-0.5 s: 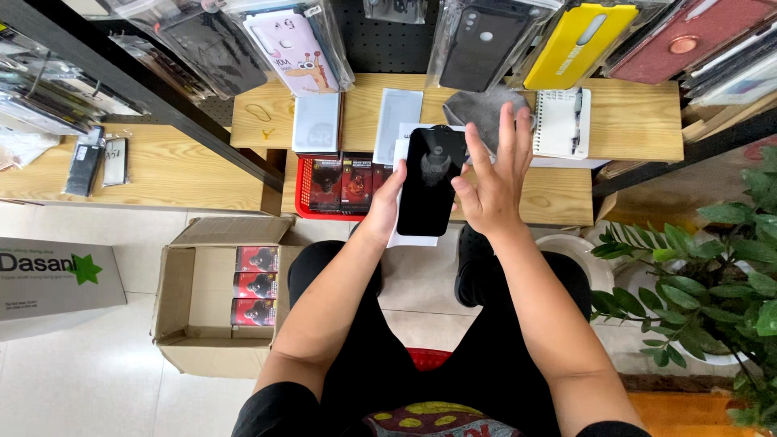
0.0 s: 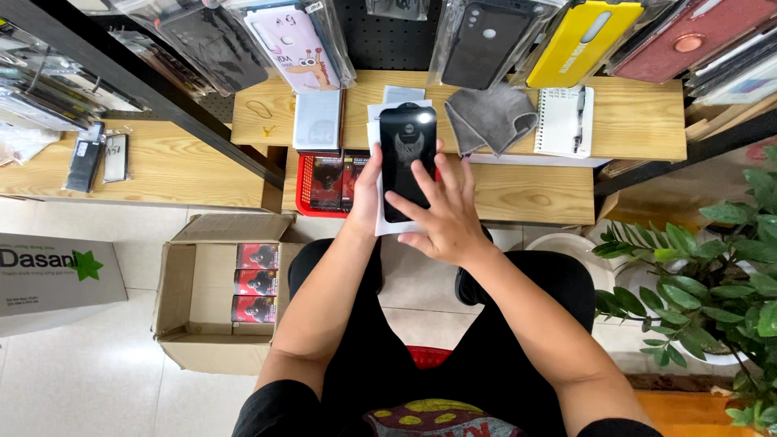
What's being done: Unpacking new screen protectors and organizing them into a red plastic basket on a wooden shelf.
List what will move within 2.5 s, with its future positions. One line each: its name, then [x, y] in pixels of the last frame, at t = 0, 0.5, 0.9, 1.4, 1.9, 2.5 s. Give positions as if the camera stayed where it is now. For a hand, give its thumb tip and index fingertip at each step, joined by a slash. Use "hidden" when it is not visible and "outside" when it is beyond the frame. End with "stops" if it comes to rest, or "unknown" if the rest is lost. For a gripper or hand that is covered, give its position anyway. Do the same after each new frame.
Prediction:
black glass screen protector: [408, 164] [411, 165] [438, 185] [435, 179] [490, 177] [478, 172]
white paper sleeve: [396, 169] [400, 170] [426, 187] [423, 183] [413, 161] [425, 167]
left hand: [378, 138]/[435, 135] [382, 145]/[432, 145] [424, 165]/[449, 157] [433, 162]/[442, 150] [421, 160]/[414, 129] [433, 169]/[428, 133]
right hand: [397, 240]/[385, 196] [408, 238]/[391, 195] [445, 188]/[439, 134] [463, 170]/[478, 122] [538, 144]/[510, 109] [524, 143]/[501, 111]

